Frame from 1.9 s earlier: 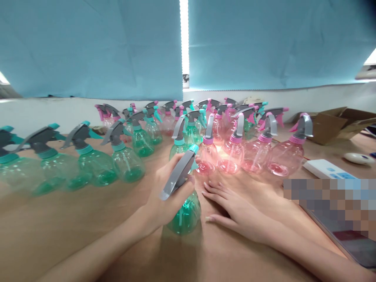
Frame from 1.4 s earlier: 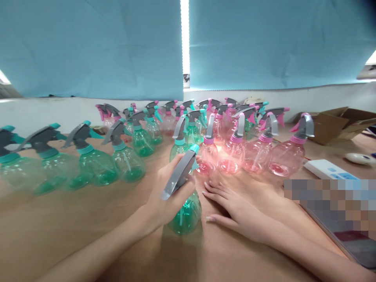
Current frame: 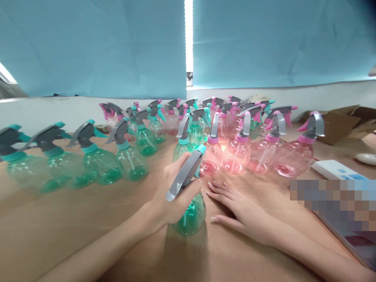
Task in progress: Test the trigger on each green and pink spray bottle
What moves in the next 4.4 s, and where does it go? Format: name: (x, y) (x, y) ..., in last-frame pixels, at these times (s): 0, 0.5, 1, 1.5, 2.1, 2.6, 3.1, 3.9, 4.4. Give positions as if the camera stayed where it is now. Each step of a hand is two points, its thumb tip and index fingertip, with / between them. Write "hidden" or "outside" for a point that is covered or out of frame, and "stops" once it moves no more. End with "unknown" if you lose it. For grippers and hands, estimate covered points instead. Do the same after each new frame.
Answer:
green spray bottle: (188, 201) (189, 200) (188, 199) (188, 200) (188, 200) (188, 200) (186, 203) (162, 200) (155, 165)
left hand: (197, 181)/(198, 178) (197, 178)/(197, 173) (197, 178)/(202, 166) (197, 178)/(198, 173) (198, 177)/(201, 169) (198, 178)/(197, 175) (195, 180)/(196, 179) (168, 176)/(165, 153) (122, 205)/(127, 200)
right hand: (212, 222)/(206, 193) (212, 223)/(206, 193) (212, 222)/(206, 193) (212, 221)/(206, 193) (212, 222)/(207, 193) (212, 221)/(208, 193) (211, 222)/(207, 195) (159, 209)/(168, 188) (148, 174)/(160, 158)

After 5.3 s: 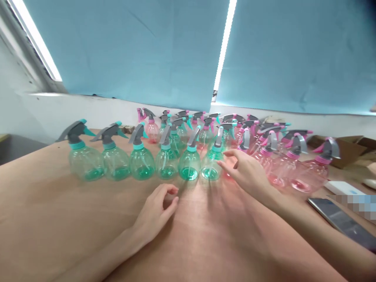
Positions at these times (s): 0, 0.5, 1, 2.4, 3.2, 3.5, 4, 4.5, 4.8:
green spray bottle: (213, 160) (214, 161) (242, 207) (242, 194) (242, 194) (243, 193) (242, 193) (242, 193) (245, 192)
left hand: (175, 197)/(177, 194) (198, 189)/(199, 187) (257, 190)/(237, 164) (246, 176)/(246, 175) (246, 176)/(249, 176) (247, 175)/(248, 177) (249, 178)/(250, 170) (248, 180)/(250, 170) (247, 180)/(244, 175)
right hand: (218, 162)/(222, 155) (206, 161)/(215, 156) (229, 211)/(238, 189) (247, 240)/(230, 194) (245, 231)/(231, 196) stops

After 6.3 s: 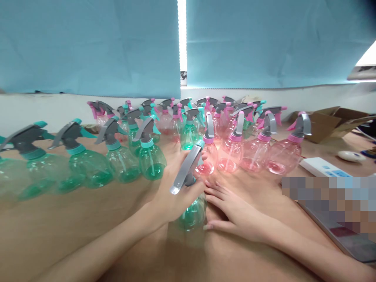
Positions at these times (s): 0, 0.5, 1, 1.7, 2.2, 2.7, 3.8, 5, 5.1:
left hand: (198, 179)/(201, 168) (198, 179)/(201, 169) (197, 179)/(195, 175) (194, 180)/(191, 177) (198, 180)/(204, 165) (199, 180)/(205, 165) (199, 181)/(208, 162) (201, 178)/(207, 157) (202, 177)/(207, 157)

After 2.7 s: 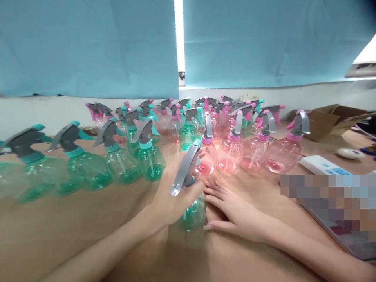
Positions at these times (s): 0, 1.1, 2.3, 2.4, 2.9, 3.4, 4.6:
left hand: (198, 181)/(204, 165) (199, 182)/(206, 163) (200, 179)/(205, 157) (201, 178)/(205, 157) (201, 179)/(206, 158) (202, 178)/(206, 157) (200, 180)/(205, 160)

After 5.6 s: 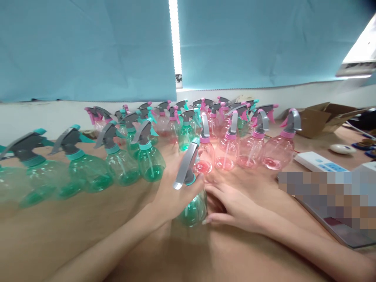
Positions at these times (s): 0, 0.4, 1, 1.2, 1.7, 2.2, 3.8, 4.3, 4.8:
green spray bottle: (191, 197) (191, 200) (176, 171) (177, 163) (175, 155) (175, 150) stops
pink spray bottle: (204, 153) (204, 153) (204, 153) (204, 153) (204, 153) (204, 153) (206, 207) (192, 201) (189, 197)
left hand: (199, 173)/(201, 161) (206, 178)/(199, 155) (160, 204)/(161, 183) (157, 206)/(165, 189) (158, 208)/(168, 198) (158, 205)/(166, 197) (220, 175)/(214, 158) (197, 175)/(202, 163) (195, 176)/(200, 164)
right hand: (205, 222)/(197, 188) (187, 222)/(193, 190) (174, 182)/(182, 164) (175, 170)/(184, 160) (174, 163)/(182, 154) (191, 160)/(193, 155) (191, 225)/(200, 183) (210, 203)/(202, 190) (210, 221)/(203, 190)

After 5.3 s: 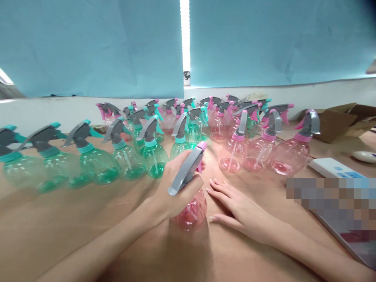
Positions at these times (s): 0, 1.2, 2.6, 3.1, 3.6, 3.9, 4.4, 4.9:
left hand: (195, 179)/(198, 174) (202, 179)/(209, 165) (200, 182)/(207, 173) (201, 183)/(203, 184) (199, 183)/(204, 179) (202, 183)/(209, 169) (205, 181)/(212, 163) (206, 181)/(211, 161)

